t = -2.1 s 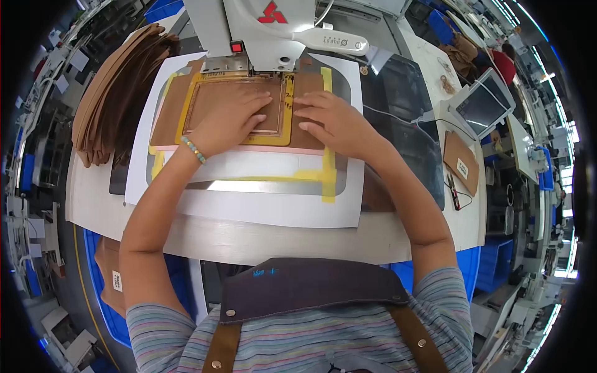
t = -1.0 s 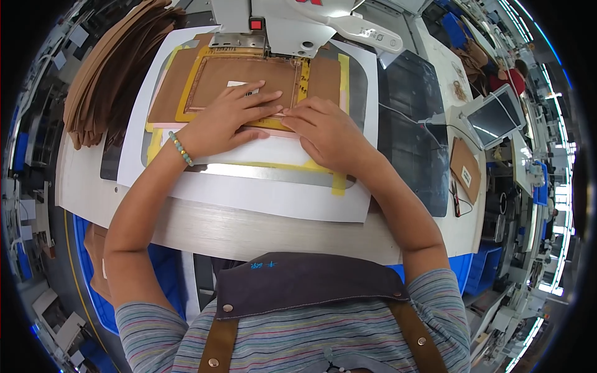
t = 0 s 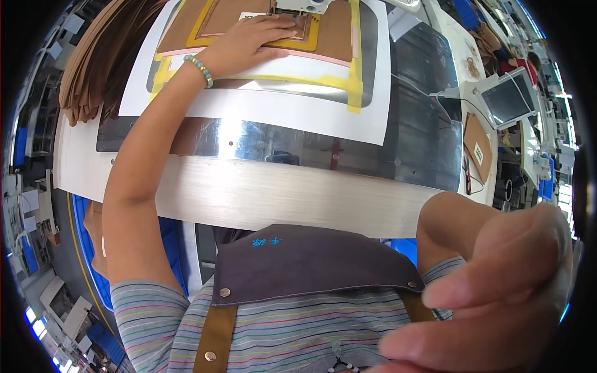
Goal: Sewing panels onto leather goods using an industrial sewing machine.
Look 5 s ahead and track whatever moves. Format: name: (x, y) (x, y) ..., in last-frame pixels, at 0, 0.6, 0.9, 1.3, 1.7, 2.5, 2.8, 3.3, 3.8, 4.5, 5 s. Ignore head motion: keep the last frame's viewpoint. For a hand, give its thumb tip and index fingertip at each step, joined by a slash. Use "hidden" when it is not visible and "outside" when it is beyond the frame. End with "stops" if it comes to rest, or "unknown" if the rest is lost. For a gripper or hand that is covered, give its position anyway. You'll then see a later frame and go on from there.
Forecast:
brown panel with sewn label pocket: (257, 22) (268, 16) (259, 20) (269, 20) (313, 25) (227, 20) (54, 143) (114, 248) (112, 250) (103, 241) (103, 241)
thin white backing sheet: (280, 70) (280, 70) (280, 70) (280, 70) (319, 64) (344, 69) (335, 76) (323, 78) (325, 85) (361, 18) (369, 20)
left hand: (282, 52)/(292, 33) (236, 25)/(243, 11) (175, 32)/(172, 18) (187, 29)/(188, 15) (239, 23)/(230, 26) (152, 20)/(150, 28) (30, 212)/(29, 220) (129, 300)/(126, 303) (130, 209)/(121, 200) (223, 84)/(225, 54) (292, 73)/(283, 41)
right hand: (313, 316)/(307, 321) (485, 333)/(487, 336) (342, 133)/(323, 112) (394, 69)/(387, 38) (321, 80)/(321, 59) (343, 61)/(342, 55) (350, 59)/(349, 59) (343, 57)/(343, 57) (341, 64)/(342, 63) (344, 31)/(351, 35) (316, 36)/(326, 38)

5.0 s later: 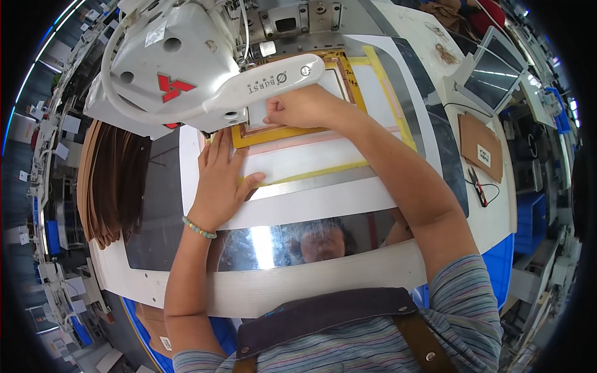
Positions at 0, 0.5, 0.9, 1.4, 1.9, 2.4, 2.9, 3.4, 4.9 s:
brown leather panel: hidden hidden hidden hidden hidden hidden (86, 150) (74, 139) (223, 131)
thin white backing sheet: (294, 101) (295, 103) (298, 106) (295, 106) (273, 126) (219, 155) stops
left hand: (260, 173)/(242, 141) (257, 168)/(241, 139) (257, 169)/(241, 140) (254, 167)/(239, 139) (257, 167)/(242, 138) (266, 164)/(246, 136) (87, 162)/(89, 159) (74, 158)/(74, 156) (173, 180)/(175, 168)
right hand: (267, 124)/(279, 119) (348, 97)/(348, 95) (348, 100)/(346, 100) (351, 104)/(345, 109) (319, 71)/(315, 78) (270, 114)/(266, 109) (344, 103)/(335, 100) (342, 107)/(333, 104) (339, 141)/(337, 140)

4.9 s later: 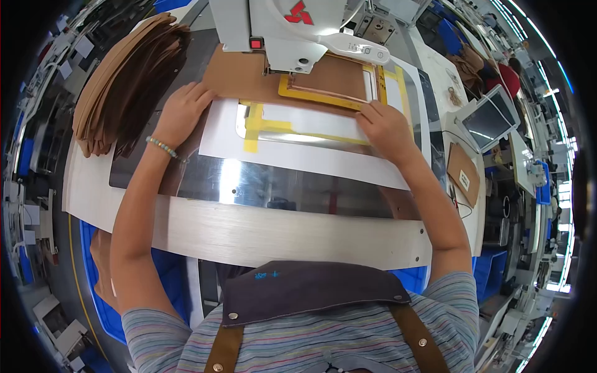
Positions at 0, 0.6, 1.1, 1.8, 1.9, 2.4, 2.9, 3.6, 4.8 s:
brown leather panel: (275, 79) (339, 85) (331, 81) (329, 85) (333, 85) (338, 87) (339, 84) (335, 84) (333, 86)
small brown pocket piece with label: (464, 174) (464, 174) (464, 174) (464, 174) (464, 174) (464, 174) (463, 171) (395, 170) (404, 167)
left hand: (201, 106)/(210, 95) (249, 106)/(257, 89) (249, 113)/(254, 92) (251, 116)/(251, 94) (249, 115)/(251, 93) (239, 111)/(245, 90) (241, 109)/(247, 89) (245, 114)/(254, 93) (249, 110)/(253, 84)
right hand: (362, 124)/(362, 123) (394, 140)/(402, 123) (396, 140)/(401, 122) (401, 143)/(404, 126) (401, 143)/(404, 125) (444, 135)/(448, 124) (468, 173)/(470, 178) (393, 144)/(399, 122) (416, 157)/(416, 143)

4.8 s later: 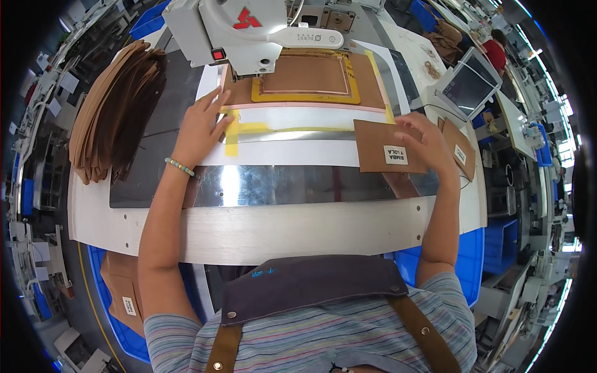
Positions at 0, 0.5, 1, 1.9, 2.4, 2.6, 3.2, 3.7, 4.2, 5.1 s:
brown leather panel: (303, 80) (304, 78) (307, 78) (314, 81) (317, 87) (297, 85) (311, 84) (298, 85) (302, 84) (309, 79)
small brown pocket piece with label: (387, 147) (387, 149) (318, 70) (292, 77) (294, 80) (275, 80) (292, 79) (282, 80) (297, 78) (303, 73)
left hand: (227, 118)/(227, 92) (202, 100)/(198, 80) (219, 90)/(221, 78) (251, 76)/(267, 62) (252, 77)/(265, 66) (209, 83)/(218, 71) (254, 70)/(263, 61) (216, 82)/(223, 73) (238, 82)/(246, 71) (237, 51)/(250, 50)
right hand: (398, 135)/(397, 121) (389, 150)/(394, 146) (327, 63)/(326, 61) (293, 74)/(288, 72) (294, 77)/(289, 74) (281, 73)/(276, 71) (282, 81)/(277, 76) (279, 81)/(273, 78) (283, 89)/(264, 91) (277, 89)/(265, 90)

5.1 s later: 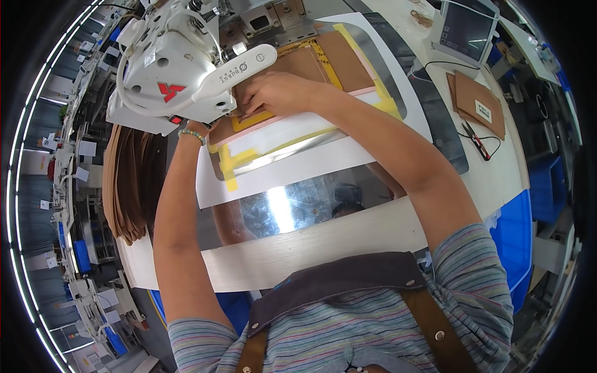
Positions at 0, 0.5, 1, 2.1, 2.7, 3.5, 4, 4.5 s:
brown leather panel: (287, 82) (278, 86) (283, 105) (289, 125) (286, 129) (252, 147) (237, 148) (219, 161)
small brown pocket piece with label: (278, 79) (270, 83) (276, 101) (289, 124) (286, 127) (247, 147) (230, 148) (216, 160)
left hand: (207, 86)/(220, 77) (216, 109)/(216, 96) (200, 121)/(202, 114) (261, 151)/(266, 126) (274, 152)/(277, 125) (274, 143)/(268, 121) (262, 143)/(256, 123) (244, 151)/(239, 128)
right hand: (256, 110)/(246, 116) (252, 104)/(242, 111) (258, 103)/(243, 105) (334, 108)/(321, 95) (324, 109)/(316, 98) (294, 115)/(289, 112) (273, 130)/(264, 118) (282, 122)/(269, 113)

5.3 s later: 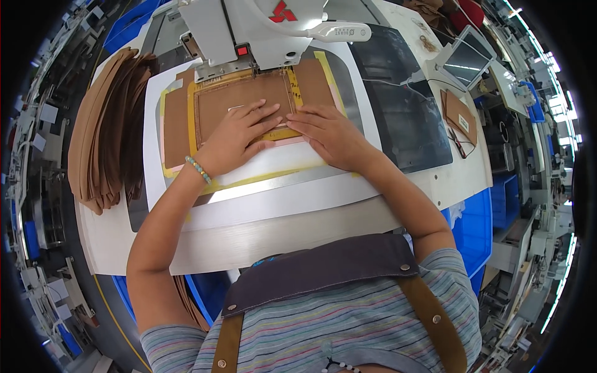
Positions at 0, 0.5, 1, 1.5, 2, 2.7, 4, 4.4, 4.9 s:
brown leather panel: (247, 110) (244, 107) (244, 97) (243, 82) (252, 73) (240, 79) (157, 124) (143, 294) (165, 304)
small brown pocket piece with label: (243, 108) (242, 104) (241, 96) (241, 79) (245, 71) (233, 78) (164, 113) (149, 301) hidden
thin white backing sheet: (275, 160) (275, 160) (275, 160) (275, 160) (275, 160) (275, 160) (360, 72) (339, 72) (351, 62)
left hand: (269, 145)/(279, 118) (265, 141)/(281, 116) (268, 128)/(280, 105) (266, 104)/(273, 86) (205, 85)/(212, 68) (175, 101)/(168, 86) (120, 158)/(119, 164) (160, 345)/(163, 348) (124, 288)/(109, 295)
right hand: (310, 139)/(291, 123) (307, 137)/(291, 124) (318, 118)/(309, 104) (336, 102)/(329, 96) (334, 106)/(326, 93) (317, 121)/(305, 111) (359, 70)/(356, 69) (349, 76)/(341, 71) (338, 62)/(333, 61)

